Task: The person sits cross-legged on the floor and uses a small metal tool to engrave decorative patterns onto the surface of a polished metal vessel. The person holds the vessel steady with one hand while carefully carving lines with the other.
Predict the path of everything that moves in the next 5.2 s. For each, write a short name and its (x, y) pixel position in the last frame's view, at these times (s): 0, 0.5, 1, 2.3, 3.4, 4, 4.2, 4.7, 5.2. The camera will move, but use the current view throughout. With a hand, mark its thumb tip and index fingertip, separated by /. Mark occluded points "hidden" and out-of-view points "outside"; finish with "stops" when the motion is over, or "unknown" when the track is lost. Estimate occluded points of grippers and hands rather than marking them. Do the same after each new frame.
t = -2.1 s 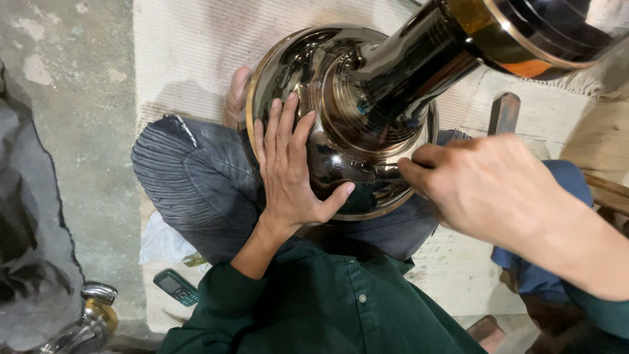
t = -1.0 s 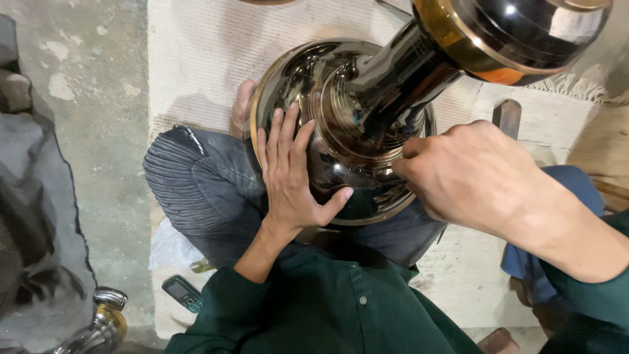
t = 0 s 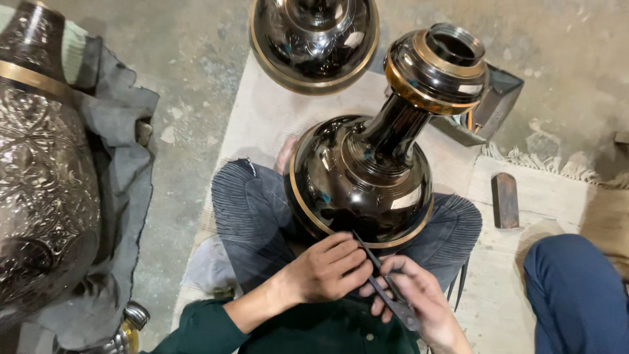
black metal divider compass: (386, 282) (372, 246) (374, 270) (390, 307) (350, 205) (411, 176) (511, 54) (374, 26) (360, 24)
left hand: (362, 272)/(367, 263) (365, 276)/(370, 272) (361, 301)/(360, 306) (371, 316)/(390, 314) (339, 202)/(324, 224) (317, 120)/(324, 137) (332, 94)/(326, 90) (328, 76)/(329, 51) (319, 81)/(332, 53)
right hand: (404, 269)/(383, 270) (370, 277)/(365, 264) (368, 297)/(359, 291) (365, 305)/(355, 306) (348, 226)/(344, 211) (419, 186)/(412, 161) (473, 93)/(465, 77) (380, 27)/(380, 23) (368, 22)/(367, 15)

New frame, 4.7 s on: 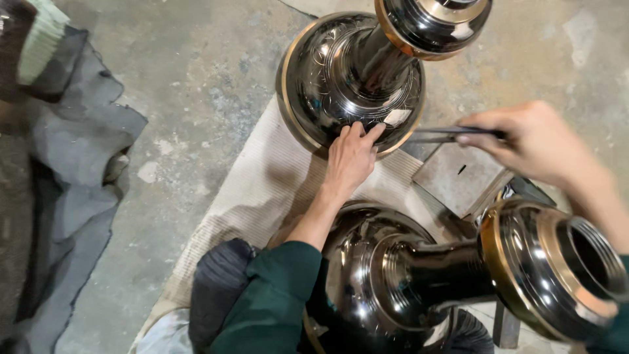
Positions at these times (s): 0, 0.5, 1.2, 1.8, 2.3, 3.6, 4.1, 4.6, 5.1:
black metal divider compass: (454, 134) (431, 114) (446, 70) (434, 77) (445, 84) (411, 132) (412, 133) (414, 134) (403, 138)
engraved black long-necked vessel with brass bands: (368, 73) (368, 73) (369, 72) (371, 77) (371, 80) (367, 86) stops
left hand: (371, 149)/(382, 124) (357, 149)/(382, 124) (366, 140)/(348, 96) (358, 142)/(348, 87) (353, 133)/(337, 86) (370, 168)/(387, 130) (371, 168)/(386, 131) (372, 167)/(388, 129) (371, 178)/(371, 170)
right hand: (463, 141)/(461, 132) (441, 117)/(442, 108) (411, 84)/(428, 56) (399, 72)/(413, 47) (417, 79)/(428, 63) (411, 144)/(411, 122) (411, 145)/(410, 124) (412, 143)/(411, 125) (415, 151)/(394, 132)

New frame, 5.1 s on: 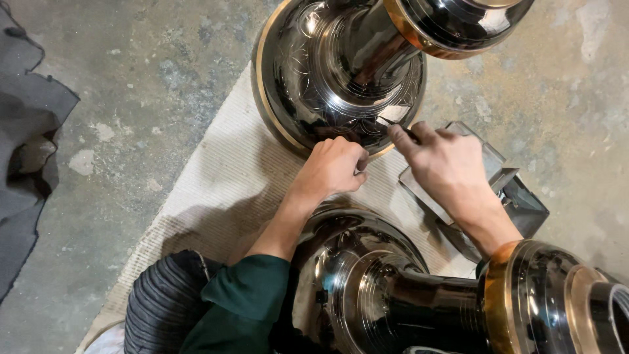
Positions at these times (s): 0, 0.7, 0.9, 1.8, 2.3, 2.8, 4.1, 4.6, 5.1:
black metal divider compass: (403, 131) (395, 134) (393, 131) hidden hidden (382, 126) (441, 129) (452, 191) (471, 163)
left hand: (362, 174)/(362, 163) (361, 153)/(358, 147) (360, 143)/(370, 106) (408, 141)/(421, 110) (405, 138)/(420, 108) (330, 112)/(329, 92) (379, 129)/(379, 94) (428, 172)/(428, 166) (445, 183)/(440, 176)
right hand: (416, 147)/(393, 123) (403, 154)/(384, 129) (395, 150)/(386, 127) (409, 148)/(412, 151) (410, 144)/(416, 156) (391, 136)/(393, 132) (441, 138)/(438, 133) (485, 196)/(471, 182) (455, 180)/(448, 176)

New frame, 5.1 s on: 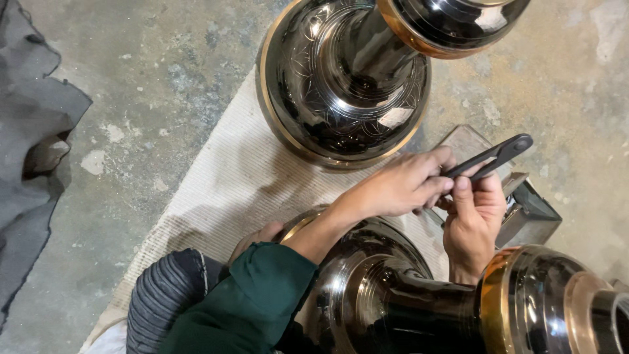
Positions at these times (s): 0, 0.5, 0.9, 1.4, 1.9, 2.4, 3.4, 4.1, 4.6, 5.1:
black metal divider compass: (482, 163) (482, 161) (475, 174) (465, 160) (453, 162) (443, 159) (416, 141) stops
left hand: (454, 182)/(449, 176) (465, 173)/(453, 196) (451, 185)/(441, 187) (383, 133)/(384, 104) (385, 138)/(347, 62) (387, 137)/(347, 62) (389, 128)/(341, 62) (390, 128)/(342, 63) (391, 129)/(343, 65) (355, 131)/(342, 67)
right hand: (464, 180)/(457, 175) (488, 170)/(450, 187) (532, 166)/(476, 167) (464, 167)/(463, 161) (449, 170)/(454, 165) (438, 167)/(446, 159) (414, 151)/(421, 133) (415, 152)/(417, 130) stops

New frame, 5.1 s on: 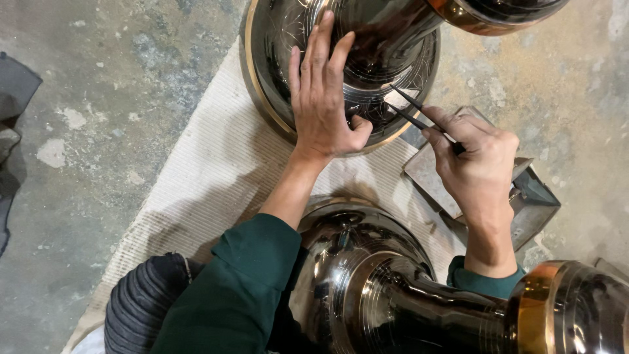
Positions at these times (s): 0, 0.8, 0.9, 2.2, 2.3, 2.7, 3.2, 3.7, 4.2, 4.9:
black metal divider compass: (425, 118) (420, 121) (420, 121) (389, 114) (388, 114) (386, 113) (384, 112) stops
left hand: (355, 111)/(344, 37) (394, 108)/(342, 35) (395, 108)/(342, 35) (389, 130)/(407, 84) (396, 134)/(425, 77) (410, 117)/(427, 87) (412, 114)/(423, 89) (319, 72)/(318, 34) (320, 78)/(322, 43) (359, 120)/(369, 108)
right hand: (426, 130)/(428, 107) (423, 132)/(424, 108) (422, 132)/(424, 108) (416, 124)/(407, 124) (416, 126)/(412, 129) (422, 126)/(411, 127) (426, 123)/(415, 130) (406, 118)/(392, 112) (387, 127)/(392, 118) (419, 112)/(402, 118)

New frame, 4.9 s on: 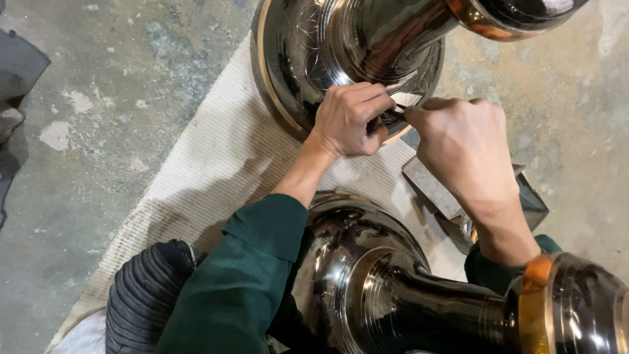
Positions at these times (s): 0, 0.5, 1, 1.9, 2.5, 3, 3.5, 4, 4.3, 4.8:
left hand: (374, 121)/(385, 110) (358, 89)/(368, 85) (373, 97)/(390, 74) (424, 109)/(436, 89) (423, 111)/(434, 89) (342, 74)/(346, 49) (340, 69)/(343, 48) (340, 66)/(342, 47) (340, 67)/(342, 47) (341, 68)/(340, 53)
right hand: (437, 116)/(418, 121) (432, 116)/(418, 119) (433, 116)/(420, 126) (435, 120)/(428, 124) (438, 122)/(429, 127) (427, 119)/(417, 120) (418, 129)/(412, 129) (417, 126)/(408, 120) (416, 125)/(404, 118) (437, 130)/(415, 121)

